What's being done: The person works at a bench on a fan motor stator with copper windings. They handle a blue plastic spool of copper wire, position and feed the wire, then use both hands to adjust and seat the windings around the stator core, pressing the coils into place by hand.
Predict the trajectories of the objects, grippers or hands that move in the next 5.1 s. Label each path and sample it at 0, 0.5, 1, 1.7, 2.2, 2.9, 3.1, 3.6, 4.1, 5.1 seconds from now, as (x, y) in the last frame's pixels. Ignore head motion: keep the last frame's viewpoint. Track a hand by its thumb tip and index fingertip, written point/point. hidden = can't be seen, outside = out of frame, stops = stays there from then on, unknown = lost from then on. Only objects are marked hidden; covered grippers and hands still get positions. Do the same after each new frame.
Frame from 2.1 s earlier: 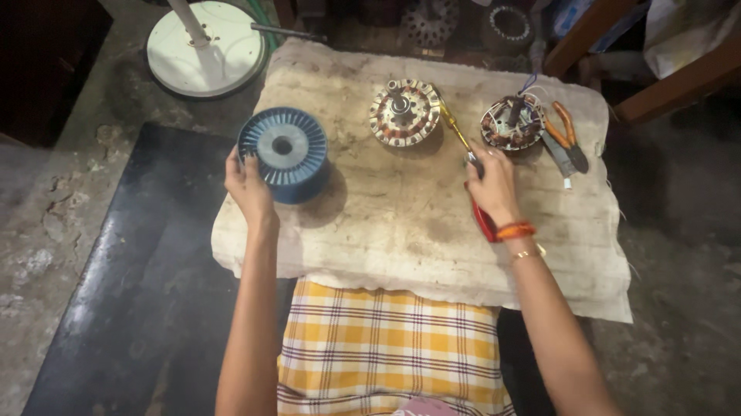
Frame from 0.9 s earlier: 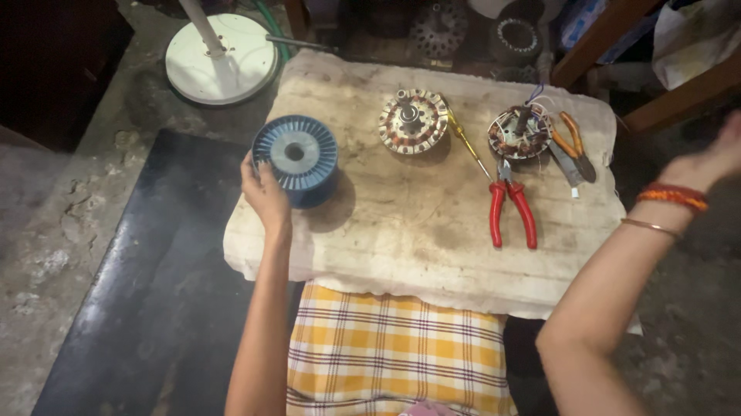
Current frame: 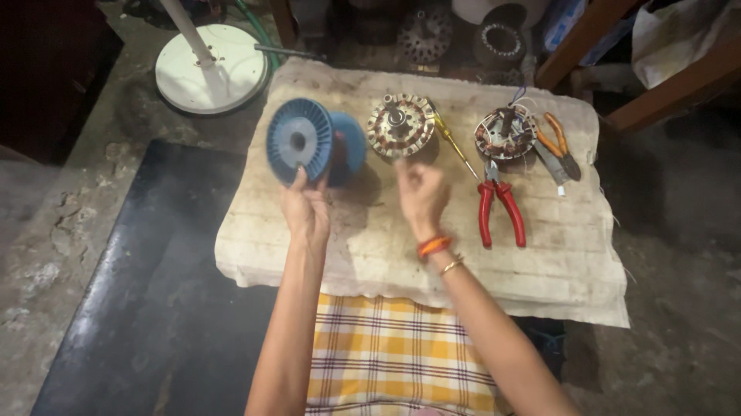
blue plastic spool of copper wire: (317, 144) (337, 163) (344, 176) (349, 185) (335, 209) (300, 132) (286, 132) (308, 128) (305, 148) (320, 134)
left hand: (301, 168)/(291, 152) (304, 178)/(308, 170) (297, 162)/(301, 123) (351, 201)/(322, 196) (298, 182)/(309, 168) (285, 148)/(284, 146) (278, 151)/(277, 140) (259, 136)/(254, 113) (278, 146)/(265, 138) (305, 114)/(292, 117)
right hand: (396, 155)/(405, 185) (486, 120)/(478, 117) (525, 114)/(521, 107) (498, 133)/(508, 128) (558, 123)/(551, 121) (552, 145)/(546, 129) (550, 146)/(544, 143) (582, 142)/(573, 145) (450, 176)/(455, 145) (356, 160)/(372, 137)

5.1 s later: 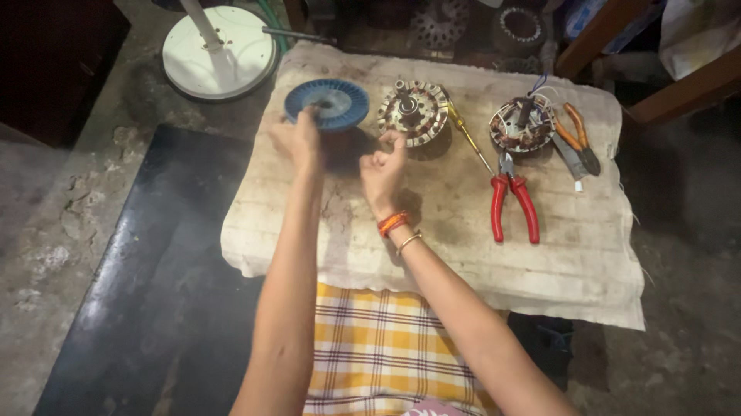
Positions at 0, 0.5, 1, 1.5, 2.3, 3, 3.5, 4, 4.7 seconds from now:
blue plastic spool of copper wire: (329, 121) (329, 121) (331, 118) (347, 123) (353, 122) stops
left hand: (313, 100)/(300, 104) (312, 100)/(288, 104) (325, 110)/(285, 77) (348, 150)/(317, 91) (361, 152)/(327, 92) (355, 143)/(354, 121) (354, 138)/(357, 128) (349, 137)/(353, 130) (353, 144)/(359, 138)
right hand: (365, 149)/(381, 126) (408, 155)/(421, 131) (412, 163)/(421, 138) (501, 152)/(536, 130) (369, 136)/(389, 100) (373, 128)/(396, 98) (378, 134)/(398, 100) (369, 140)/(394, 100) (370, 134)/(383, 93)

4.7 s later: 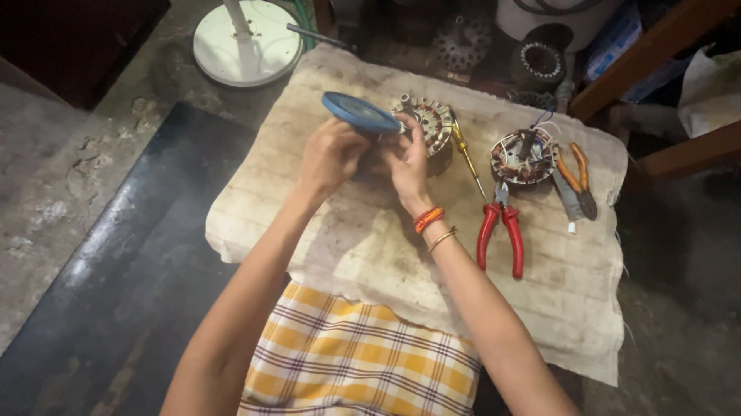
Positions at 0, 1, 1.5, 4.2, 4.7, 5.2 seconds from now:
blue plastic spool of copper wire: (362, 132) (349, 147) (354, 149) hidden (262, 284) (262, 284)
left hand: (357, 149)/(364, 145) outside (369, 126)/(334, 83) unknown
right hand: (376, 143)/(395, 105) (396, 148)/(428, 97) (482, 146)/(497, 116) unknown

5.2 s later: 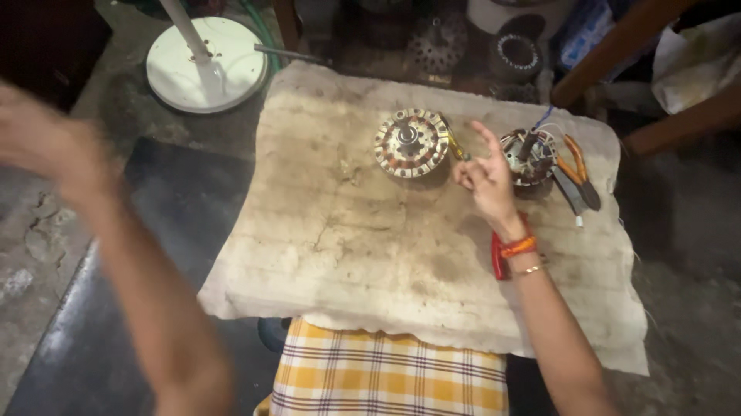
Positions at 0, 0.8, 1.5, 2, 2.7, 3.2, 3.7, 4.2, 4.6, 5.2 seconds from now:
left hand: (86, 80)/(45, 61) (399, 175)/(404, 168) (389, 156)/(397, 144) (413, 189)/(411, 169) (408, 177)/(410, 161) (410, 177)/(414, 160) (411, 178)/(406, 156) (410, 178)/(412, 167) (408, 179)/(411, 168) (405, 186)/(407, 183)
right hand: (467, 159)/(474, 124) (450, 172)/(448, 164) (442, 174)/(440, 169) (439, 176)/(438, 171) (436, 172)/(434, 166) (424, 182)/(423, 173) (426, 181)/(422, 175) (428, 177)/(424, 168) (427, 162)/(424, 155) (425, 159)/(422, 151)

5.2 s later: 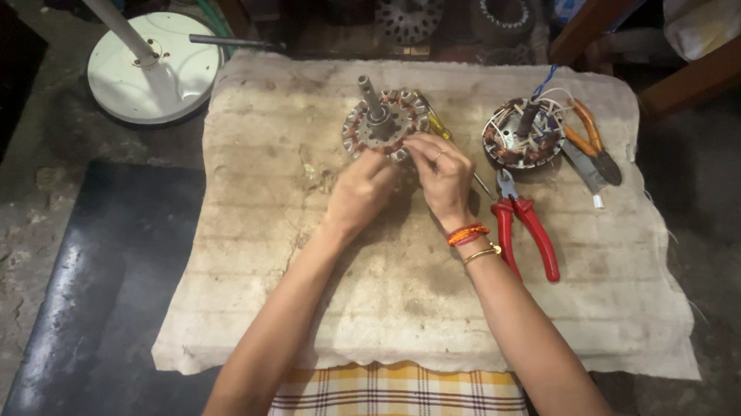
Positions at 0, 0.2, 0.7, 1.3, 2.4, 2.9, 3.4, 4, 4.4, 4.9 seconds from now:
left hand: (392, 180)/(394, 175) (395, 185)/(399, 176) (397, 189)/(399, 175) (399, 170)/(406, 148) (393, 168)/(409, 139) stops
right hand: (411, 146)/(407, 138) (412, 148)/(409, 139) (409, 148)/(406, 139) (415, 146)/(411, 135) (436, 147)/(436, 138) (427, 157)/(427, 147) (415, 174)/(410, 164) (418, 169)/(413, 162) (436, 157)/(431, 149) (462, 144)/(472, 123)

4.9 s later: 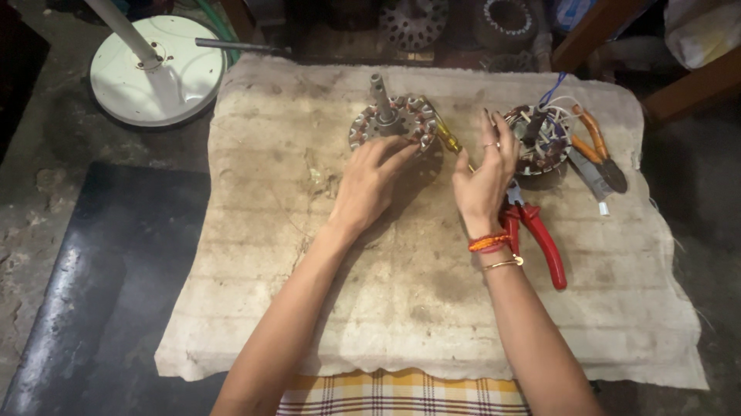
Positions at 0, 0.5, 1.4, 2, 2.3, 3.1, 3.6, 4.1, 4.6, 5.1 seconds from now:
right hand: (465, 150)/(476, 129) (421, 177)/(419, 170) (426, 147)/(424, 136) (442, 149)/(442, 139) (437, 149)/(436, 141) (432, 164)/(429, 155) (420, 178)/(413, 170) (426, 165)/(419, 157) (432, 160)/(430, 137) (443, 151)/(446, 136)

